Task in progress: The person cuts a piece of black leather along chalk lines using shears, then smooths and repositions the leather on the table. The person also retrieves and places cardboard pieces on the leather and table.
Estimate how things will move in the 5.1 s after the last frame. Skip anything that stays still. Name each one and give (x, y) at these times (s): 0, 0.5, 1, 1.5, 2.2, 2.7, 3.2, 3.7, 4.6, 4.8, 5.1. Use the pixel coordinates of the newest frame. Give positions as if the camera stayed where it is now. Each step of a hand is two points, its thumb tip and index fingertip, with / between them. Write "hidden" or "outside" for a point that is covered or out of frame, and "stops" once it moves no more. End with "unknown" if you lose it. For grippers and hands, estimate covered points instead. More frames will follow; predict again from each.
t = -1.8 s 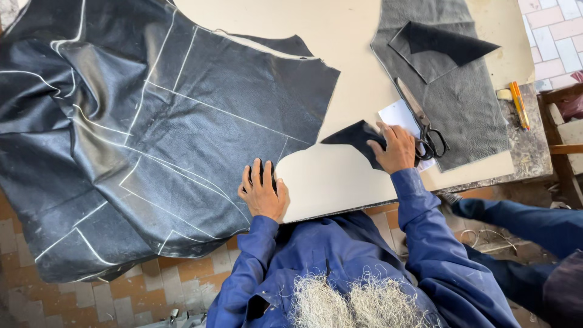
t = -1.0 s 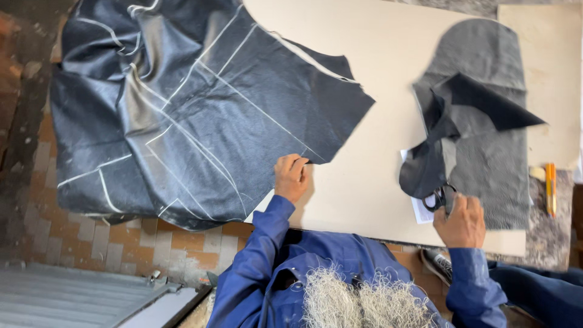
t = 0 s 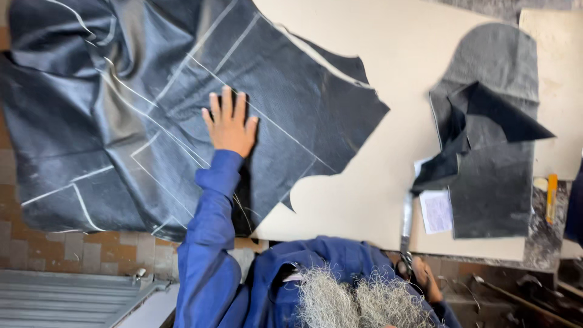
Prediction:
large chalk-marked black leather hide: (178, 118) (204, 135) (205, 143) (206, 144) (207, 141) (202, 144) (193, 135) (179, 131) (182, 137) stops
black-handled metal shears: (405, 241) (367, 192) (354, 186) (357, 189) (341, 176) (327, 165) (311, 153) (305, 154) (284, 136) stops
left hand: (255, 119)/(241, 94) (326, 181)/(318, 170) (311, 178)/(312, 167) (309, 179)/(312, 167) (310, 179)/(313, 168) (309, 180)/(312, 168) (307, 180)/(306, 170) (301, 181)/(303, 172) stops
right hand: (410, 247)/(394, 261) (383, 199)/(385, 217) (362, 198)/(373, 209) (365, 205)/(377, 216) (346, 191)/(362, 203) (326, 177)/(343, 188) (312, 163)/(331, 177) (306, 166)/(327, 178) (282, 146)/(306, 160) (275, 141)/(299, 154) (278, 147)/(303, 155)

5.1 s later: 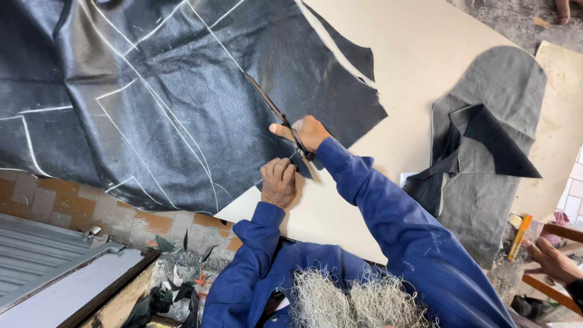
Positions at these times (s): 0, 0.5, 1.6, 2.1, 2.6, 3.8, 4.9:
large chalk-marked black leather hide: (173, 96) (165, 96) (164, 96) (164, 95) (164, 93) (143, 18) (163, 24)
black-handled metal shears: (281, 118) (270, 103) (255, 85) (251, 77) (250, 71) (362, 179) (394, 127)
left hand: (292, 170)/(293, 164) (294, 172)/(294, 166) (297, 175)/(299, 167) (302, 175)/(302, 168) (305, 172)/(305, 166) (179, 133)/(138, 99) (124, 164)/(153, 160)
right hand: (273, 130)/(298, 145) (259, 112)/(284, 130) (247, 92)/(270, 114) (242, 81)/(264, 103) (241, 73)/(263, 96) (345, 196)/(355, 213) (383, 163)/(399, 161)

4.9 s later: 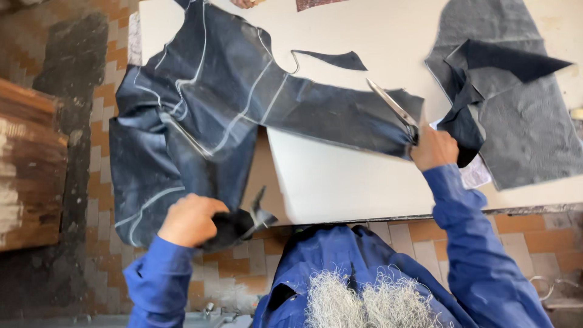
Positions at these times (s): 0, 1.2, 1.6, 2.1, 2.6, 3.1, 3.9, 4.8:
large chalk-marked black leather hide: (205, 123) (230, 129) (233, 137) (235, 130) (238, 128) stops
black-handled metal shears: (402, 114) (308, 195) (313, 198) (310, 193) (307, 195) (318, 173) (326, 156) (334, 145)
left hand: (208, 221)/(225, 213) (192, 211)/(204, 208) (195, 216)/(204, 214) stops
right hand: (409, 147)/(424, 139) (302, 205)/(289, 221) (308, 207)/(292, 221) (303, 203)/(290, 216) (299, 202)/(289, 218) (314, 180)/(297, 197) (318, 162)/(308, 179) (325, 150)/(318, 168)

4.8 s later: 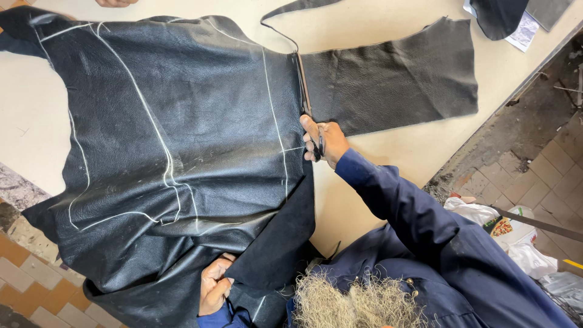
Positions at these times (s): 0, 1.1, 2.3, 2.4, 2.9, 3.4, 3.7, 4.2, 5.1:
large chalk-marked black leather hide: (182, 164) (249, 240) stops
black-handled metal shears: (308, 108) (462, 78) (447, 103) (448, 104) (456, 97) (459, 100) (455, 108) (451, 110) (450, 115)
long tapered black leather panel: (392, 80) (392, 80) (344, 133) (344, 133) (351, 133) (353, 134) (351, 134) (351, 132) (346, 132)
left hand: (229, 281)/(234, 275) (361, 146)/(360, 140) (419, 148)/(414, 143) (420, 147)/(414, 142) (416, 146)/(412, 151) (418, 146)/(413, 148) (418, 147)/(413, 152) (418, 152)/(414, 158) (418, 154)/(414, 156)
right hand: (305, 118)/(307, 141) (433, 100)/(432, 112) (453, 115)/(464, 116) (456, 119)/(465, 119) (457, 118)/(466, 103) (456, 120)/(464, 113) (455, 126)/(467, 123) (443, 128)/(459, 127) (446, 132)/(456, 134)

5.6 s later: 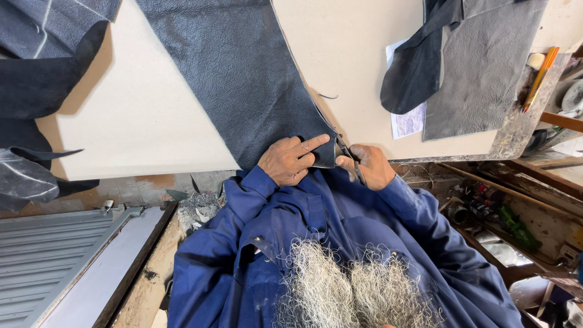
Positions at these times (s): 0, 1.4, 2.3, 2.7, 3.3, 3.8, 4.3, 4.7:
black-handled metal shears: (344, 149) (342, 156) (418, 93) stops
long tapered black leather panel: (237, 77) (236, 76) (256, 40) (272, 50) (283, 63) (281, 55) stops
left hand: (307, 165)/(300, 163) (308, 162)/(302, 161) (261, 105)/(248, 61) (260, 94)/(252, 49) (269, 96)/(265, 52) (270, 94)/(267, 48) (271, 89)/(267, 47) (270, 89)/(266, 44)
right hand: (338, 159)/(349, 168) (330, 166)/(343, 175) (271, 117)/(287, 77) (271, 100)/(298, 54) (279, 99)/(308, 55) (280, 98)/(305, 54) stops

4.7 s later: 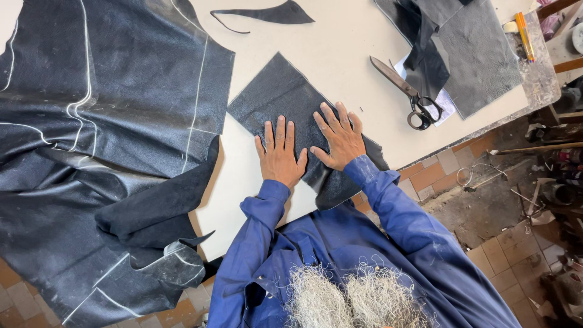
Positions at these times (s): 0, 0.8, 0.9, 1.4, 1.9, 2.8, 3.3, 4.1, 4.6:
long tapered black leather panel: (302, 123) (299, 122) (299, 122) (290, 127) (285, 128) (286, 126) (286, 124) (284, 135) (297, 135)
left hand: (304, 151)/(290, 123) (303, 149)/(288, 121) (300, 147)/(285, 120) (287, 146)/(272, 121) (286, 147)/(269, 119) (289, 145)/(271, 119) (290, 147)/(273, 120) (271, 182)/(266, 171) (272, 142)/(260, 139)
right hand: (313, 151)/(317, 114) (310, 147)/(317, 112) (313, 142)/(317, 109) (333, 126)/(318, 106) (294, 152)/(292, 117) (295, 151)/(292, 117) (297, 151)/(295, 118) (315, 130)/(325, 95) (353, 152)/(352, 137)

